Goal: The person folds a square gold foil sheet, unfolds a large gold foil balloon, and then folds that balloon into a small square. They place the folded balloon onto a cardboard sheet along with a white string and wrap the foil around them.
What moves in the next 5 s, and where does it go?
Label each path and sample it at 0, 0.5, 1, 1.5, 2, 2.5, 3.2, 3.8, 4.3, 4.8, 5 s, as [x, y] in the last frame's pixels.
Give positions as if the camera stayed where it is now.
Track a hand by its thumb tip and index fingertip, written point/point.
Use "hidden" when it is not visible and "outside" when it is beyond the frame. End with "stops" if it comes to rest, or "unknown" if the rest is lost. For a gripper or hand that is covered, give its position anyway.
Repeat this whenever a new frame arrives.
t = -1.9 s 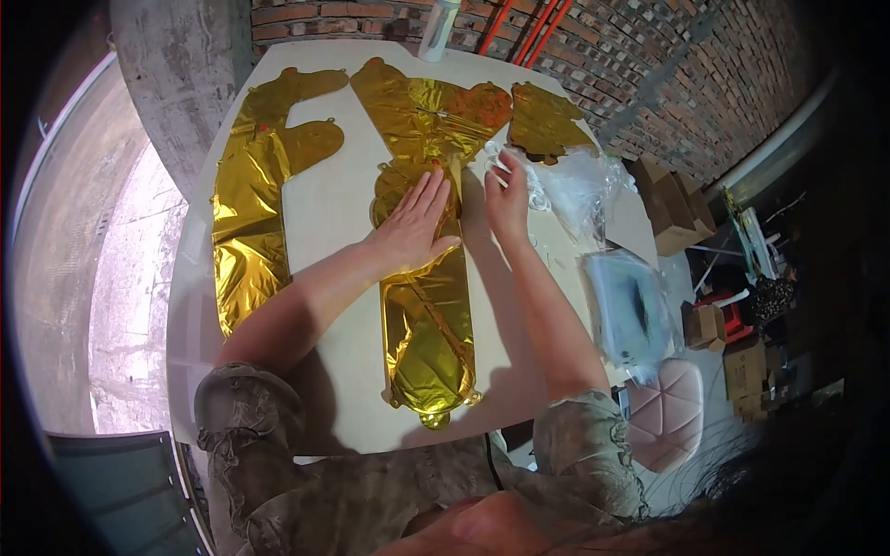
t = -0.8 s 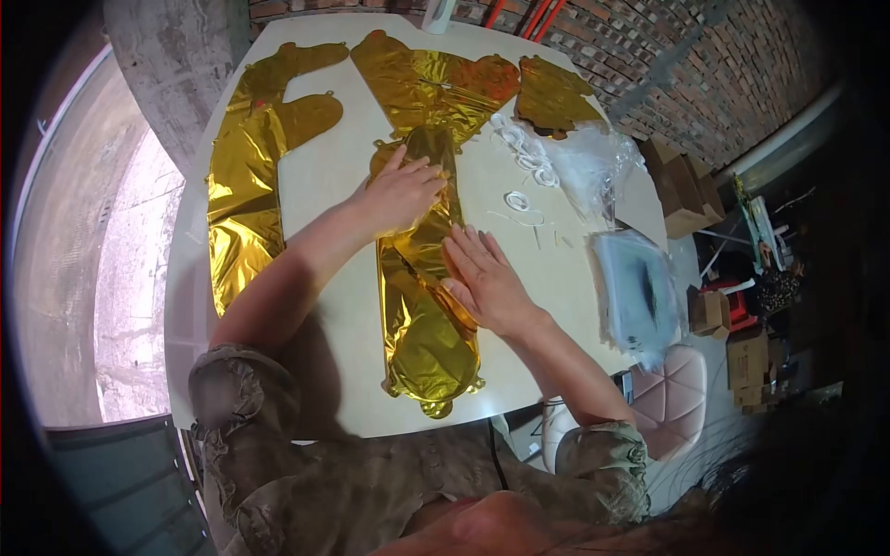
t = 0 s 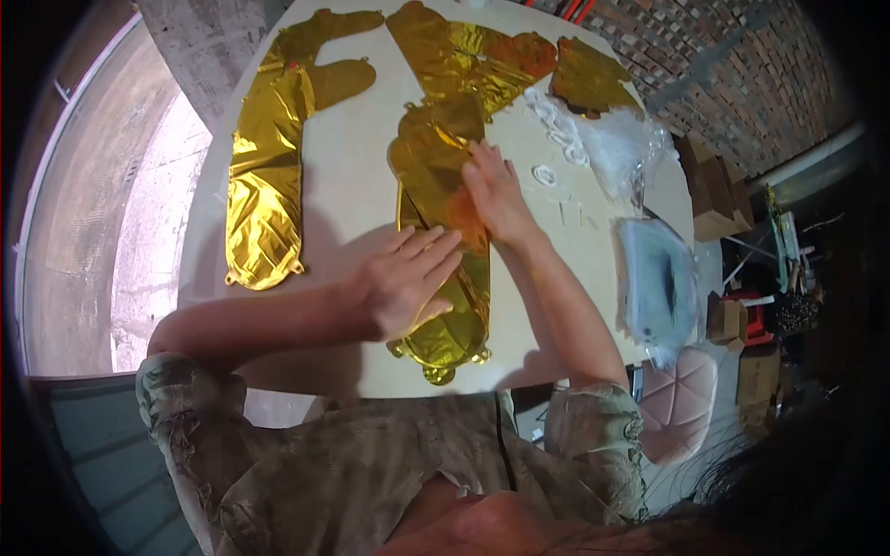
left hand: [441, 298]/[452, 247] [433, 337]/[436, 280] [451, 225]/[461, 190] [448, 226]/[458, 191] [449, 225]/[454, 188] [409, 166]/[380, 138] [439, 186]/[450, 171] [432, 171]/[445, 143] [416, 131]/[408, 119] [420, 114]/[424, 113] [424, 114]/[436, 112]
right hand: [465, 178]/[478, 147] [472, 247]/[482, 202] [462, 263]/[481, 208] [493, 352]/[481, 312] [457, 177]/[467, 144] [437, 194]/[467, 144] [440, 195]/[471, 134] [436, 195]/[450, 147] [442, 189]/[451, 151] stops

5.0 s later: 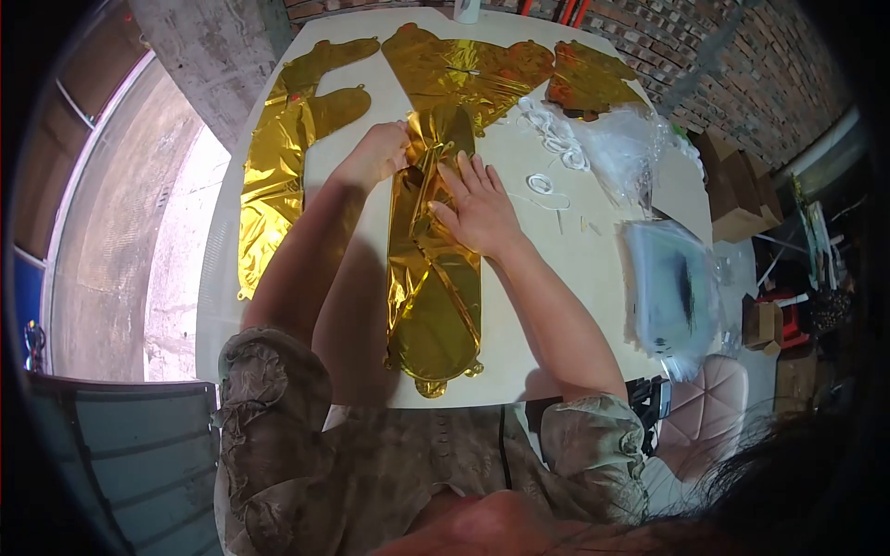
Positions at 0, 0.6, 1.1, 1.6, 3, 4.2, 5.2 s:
gold foil balloon: [435, 246] [434, 251] [435, 250] [436, 251] [445, 255] [447, 243] [439, 173]
left hand: [414, 135]/[427, 131] [447, 132]/[439, 145] [429, 136]/[418, 126] [429, 172]/[439, 149] [429, 175]/[440, 152] [427, 177]/[438, 154] [404, 149]/[402, 134]
right hand: [435, 205]/[445, 164] [435, 204]/[447, 162] [434, 205]/[444, 164] [438, 198]/[444, 161] [415, 412]/[368, 361] [459, 262]/[424, 227] [459, 177]/[453, 184]

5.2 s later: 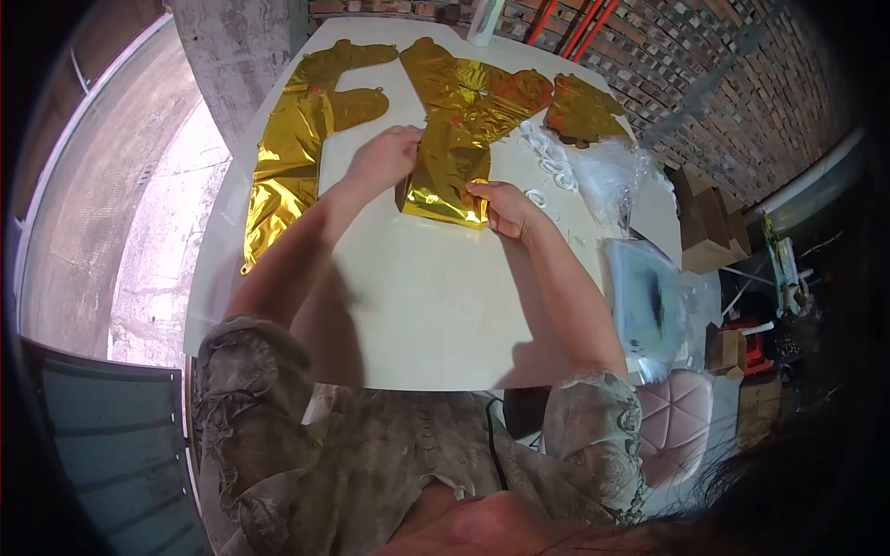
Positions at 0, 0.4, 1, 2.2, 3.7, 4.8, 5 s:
left hand: [420, 152]/[418, 138] [419, 203]/[409, 213] [418, 205]/[400, 222] [449, 254]/[459, 213] [415, 172]/[399, 153] [446, 232]/[440, 188] unknown
right hand: [466, 184]/[459, 190] [466, 184]/[458, 189] [482, 210]/[492, 202] [474, 213]/[487, 212] [448, 216]/[462, 180] [489, 175]/[489, 167] [484, 176]/[497, 181]

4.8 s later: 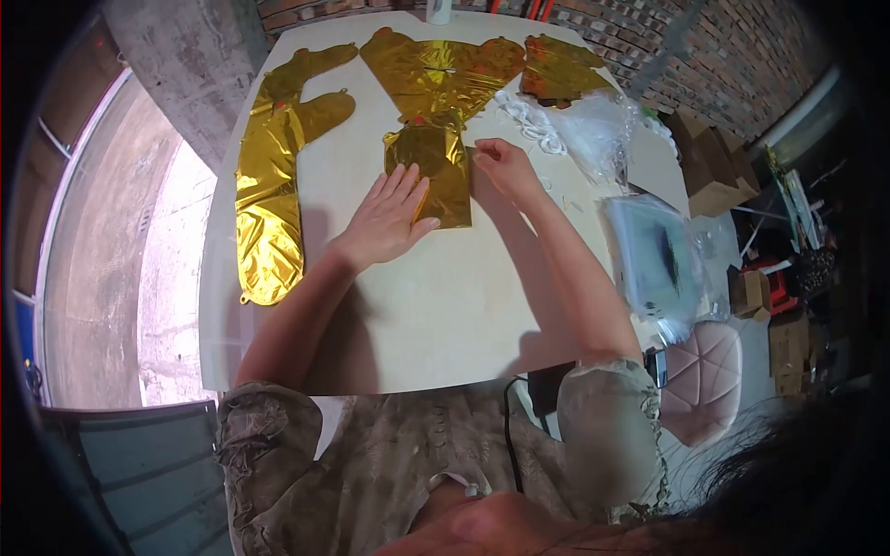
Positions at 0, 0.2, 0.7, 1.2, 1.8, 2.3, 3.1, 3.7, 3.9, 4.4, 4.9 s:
gold foil balloon: [430, 175] [429, 174] [431, 175] [418, 153] [454, 306] stops
right hand: [467, 155]/[468, 146] [464, 156]/[480, 158] [440, 162]/[454, 166] [447, 146]/[448, 140] [498, 304]/[489, 300] [494, 321]/[471, 311] [519, 319]/[499, 308] [519, 319]/[500, 308] [527, 323]/[499, 310] [508, 326]/[481, 318] [508, 317]/[479, 307]

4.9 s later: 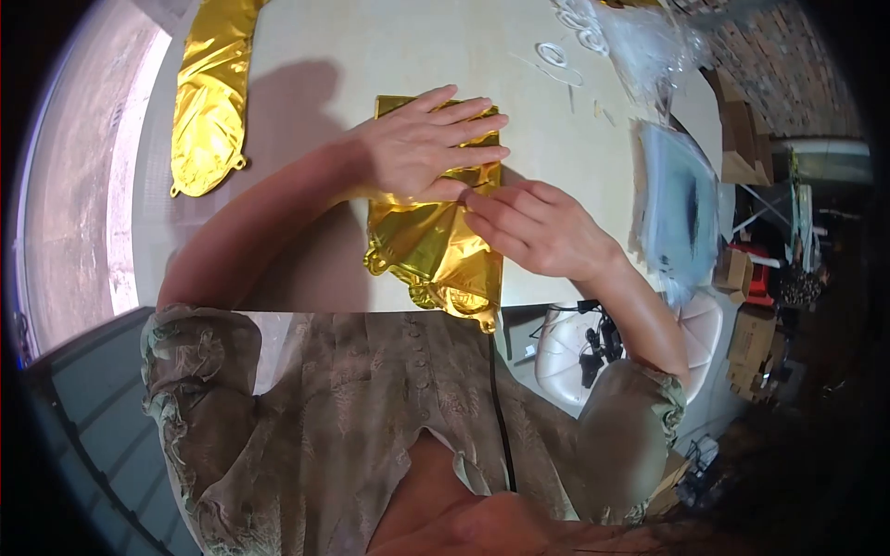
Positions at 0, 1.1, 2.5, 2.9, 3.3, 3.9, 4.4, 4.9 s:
gold foil balloon: [437, 208] [439, 207] [436, 204] [441, 202] [438, 211] [435, 201] [435, 179] [429, 176]
left hand: [460, 189]/[504, 152] [461, 192]/[503, 152] [395, 233]/[453, 150] [371, 263]/[407, 221] [449, 152]/[486, 106] [439, 203]/[485, 163] [380, 279]/[413, 216] [398, 253]/[387, 237]
right hand: [504, 234]/[469, 215] [501, 234]/[479, 227] [486, 247]/[467, 242] [488, 245]/[469, 234] [487, 248]/[468, 237] [483, 252]/[463, 237] [486, 237]/[475, 211] [483, 241]/[470, 209]

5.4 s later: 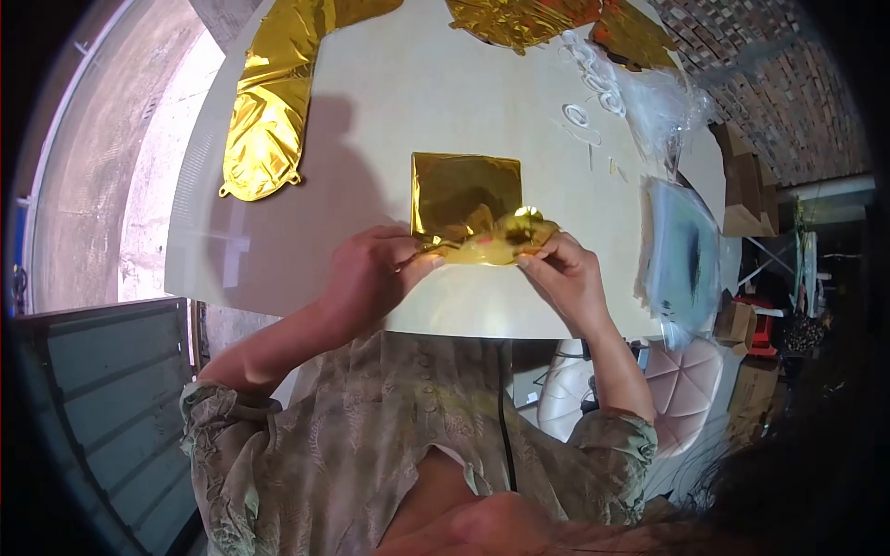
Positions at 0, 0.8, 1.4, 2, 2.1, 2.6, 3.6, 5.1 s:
left hand: [436, 260]/[417, 257] [460, 323]/[499, 256] stops
right hand: [519, 266]/[525, 248] [514, 240]/[523, 235] [520, 227]/[524, 232] [522, 222]/[524, 233] [523, 216]/[523, 226] [516, 224]/[510, 234] [518, 214]/[517, 223] [508, 205]/[505, 207]

